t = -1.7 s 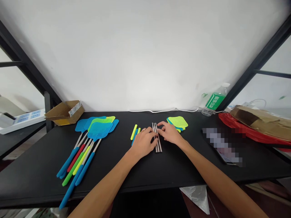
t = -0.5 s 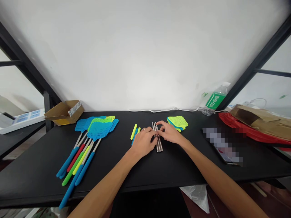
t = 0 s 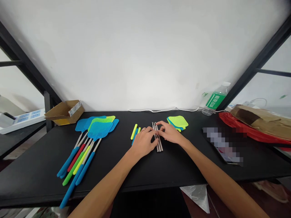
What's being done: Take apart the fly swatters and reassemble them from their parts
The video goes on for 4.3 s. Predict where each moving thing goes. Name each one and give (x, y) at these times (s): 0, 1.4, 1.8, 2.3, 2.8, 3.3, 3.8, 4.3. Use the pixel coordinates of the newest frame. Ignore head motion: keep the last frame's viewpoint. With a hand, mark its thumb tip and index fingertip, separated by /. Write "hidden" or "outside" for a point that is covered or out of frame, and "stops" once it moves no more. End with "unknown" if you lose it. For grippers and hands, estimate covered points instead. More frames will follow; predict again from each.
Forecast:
blue swatter head: (99, 130) (99, 130) (113, 104) (191, 118) (205, 120) (186, 101) (187, 104) (183, 103)
blue handle grip: (72, 187) (72, 184) (94, 152) (151, 126) (131, 118) (136, 127) (134, 132) (131, 137)
metal rod: (89, 153) (89, 153) (103, 128) (166, 123) (169, 116) (175, 129) (164, 127) (166, 130)
left hand: (156, 139)/(158, 136) (72, 195)/(58, 211) (93, 164)/(88, 173) (148, 127)/(146, 126) (127, 120)/(126, 120) (131, 128)/(127, 134) (131, 126)/(132, 127) (132, 126)/(133, 127)
right hand: (158, 131)/(155, 126) (158, 132)/(156, 127) (158, 131)/(156, 126) (165, 114)/(161, 123) (176, 112)/(173, 114) (180, 107)/(173, 113) (174, 109)/(169, 118) (173, 110)/(167, 119)

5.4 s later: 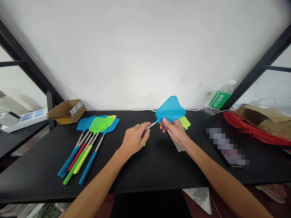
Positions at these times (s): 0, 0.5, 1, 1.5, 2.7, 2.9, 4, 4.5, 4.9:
blue swatter head: (171, 110) (163, 114) (189, 110) (177, 114) (187, 123) stops
metal rod: (148, 128) (134, 133) (138, 124) (147, 144) (174, 143) stops
blue swatter head: (112, 125) (112, 125) (112, 125) (112, 125) (112, 125) (112, 125) (187, 112) (183, 106) (196, 107)
blue handle grip: (88, 168) (88, 168) (88, 168) (88, 168) (91, 161) (92, 160) (155, 134) (161, 142) (123, 133)
metal rod: (100, 144) (100, 144) (100, 144) (100, 144) (100, 144) (100, 144) (168, 123) (170, 125) (166, 125)
left hand: (148, 131)/(151, 126) (147, 128)/(147, 127) (142, 124)/(143, 125) (149, 127)/(145, 118) (123, 129)/(121, 127) (99, 155)/(93, 157) (155, 138)/(151, 139) (160, 142)/(156, 160) (127, 139)/(126, 142)
right hand: (162, 120)/(161, 122) (164, 120)/(167, 121) (196, 106)/(197, 105) (178, 117)/(178, 113) (169, 119)/(169, 122) (167, 120)/(167, 123) (166, 117)/(169, 128) (169, 115)/(174, 127) (177, 111)/(177, 119)

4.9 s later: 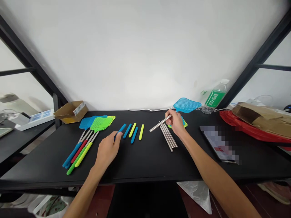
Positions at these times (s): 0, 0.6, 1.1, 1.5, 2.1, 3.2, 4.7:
blue swatter head: (187, 105) (171, 109) (170, 105) (180, 113) (173, 121) stops
blue handle grip: (120, 131) (125, 135) stops
metal rod: (160, 124) (157, 123) (155, 140) (156, 142) (164, 139) stops
green swatter head: (100, 124) (100, 124) (100, 124) (100, 124) (100, 124) (100, 124) (187, 103)
green handle grip: (76, 160) (76, 160) (76, 160) (76, 160) (76, 160) (85, 152) (148, 169)
metal rod: (91, 138) (91, 138) (91, 138) (91, 138) (91, 138) (92, 141) (170, 117)
left hand: (123, 135)/(123, 139) (157, 126)/(156, 127) (166, 120)/(166, 130) (158, 126)/(157, 126) (149, 128)/(149, 123) (88, 152)/(86, 150) (155, 148)/(159, 148)
right hand: (169, 110)/(169, 117) (162, 113)/(157, 120) (175, 105)/(174, 113) (179, 113)/(182, 110) (177, 117)/(182, 112) (173, 116)/(174, 111) (179, 104)/(176, 114)

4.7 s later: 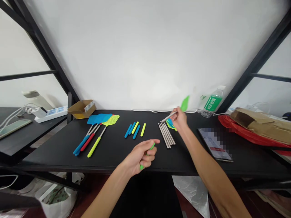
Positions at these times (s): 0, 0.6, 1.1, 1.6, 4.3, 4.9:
green swatter head: (185, 104) (176, 104) (180, 110) (184, 109) (171, 121) (171, 121)
green handle grip: (147, 157) (132, 140) (125, 132) stops
metal rod: (169, 116) (158, 127) (165, 124) (154, 129) hidden hidden
left hand: (154, 140)/(158, 141) (138, 126)/(138, 120) (163, 127)/(162, 133) (154, 132)/(153, 127) unknown
right hand: (177, 105)/(174, 113) (166, 112)/(165, 115) (174, 107)/(169, 116) (177, 110)/(175, 117) outside outside/(182, 217)

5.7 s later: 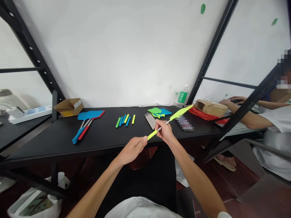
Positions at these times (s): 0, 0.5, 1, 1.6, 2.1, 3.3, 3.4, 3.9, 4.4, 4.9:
yellow swatter head: (181, 113) (188, 114) (216, 98) (165, 103) (132, 114) (130, 117) (130, 117) (136, 116) (150, 110) (150, 110)
yellow handle grip: (151, 135) (157, 139) (127, 120) (117, 123) stops
metal rod: (163, 125) (169, 129) (191, 126) (165, 132) (147, 159) (143, 122) (143, 120) (143, 130) (141, 122) hidden
left hand: (147, 138)/(143, 149) (155, 142)/(148, 150) (125, 126)/(125, 129) (119, 126)/(119, 123) (138, 126)/(144, 130) (133, 124)/(136, 128) (133, 124)/(136, 128) (138, 126)/(140, 130) (145, 131)/(146, 127) (95, 133)/(92, 131)
right hand: (156, 119)/(156, 130) (171, 115)/(171, 121) (198, 104)/(195, 110) (165, 112)/(163, 118) (137, 132)/(140, 142) unknown

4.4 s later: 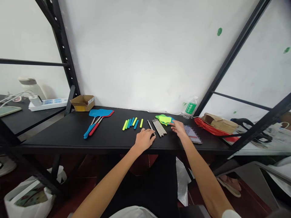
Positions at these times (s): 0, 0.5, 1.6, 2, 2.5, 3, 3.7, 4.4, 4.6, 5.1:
blue swatter head: (174, 121) (174, 121) (174, 121) (174, 121) (174, 121) (178, 125) stops
bunch of metal rods: (159, 127) (159, 127) (159, 126) (152, 127) stops
blue fly swatter: (95, 124) (95, 124) (103, 123) stops
left hand: (154, 137)/(155, 132) (105, 130)/(103, 128) (104, 130)/(99, 127) (104, 130)/(99, 127) (103, 129)/(99, 127) stops
right hand: (172, 121)/(172, 121) (173, 131)/(170, 129) (155, 134)/(155, 127) (144, 134)/(147, 127) (156, 120)/(158, 117) (163, 126)/(163, 122) (150, 140)/(150, 130) (149, 138)/(152, 129) (150, 137)/(152, 129) (155, 138)/(154, 130)

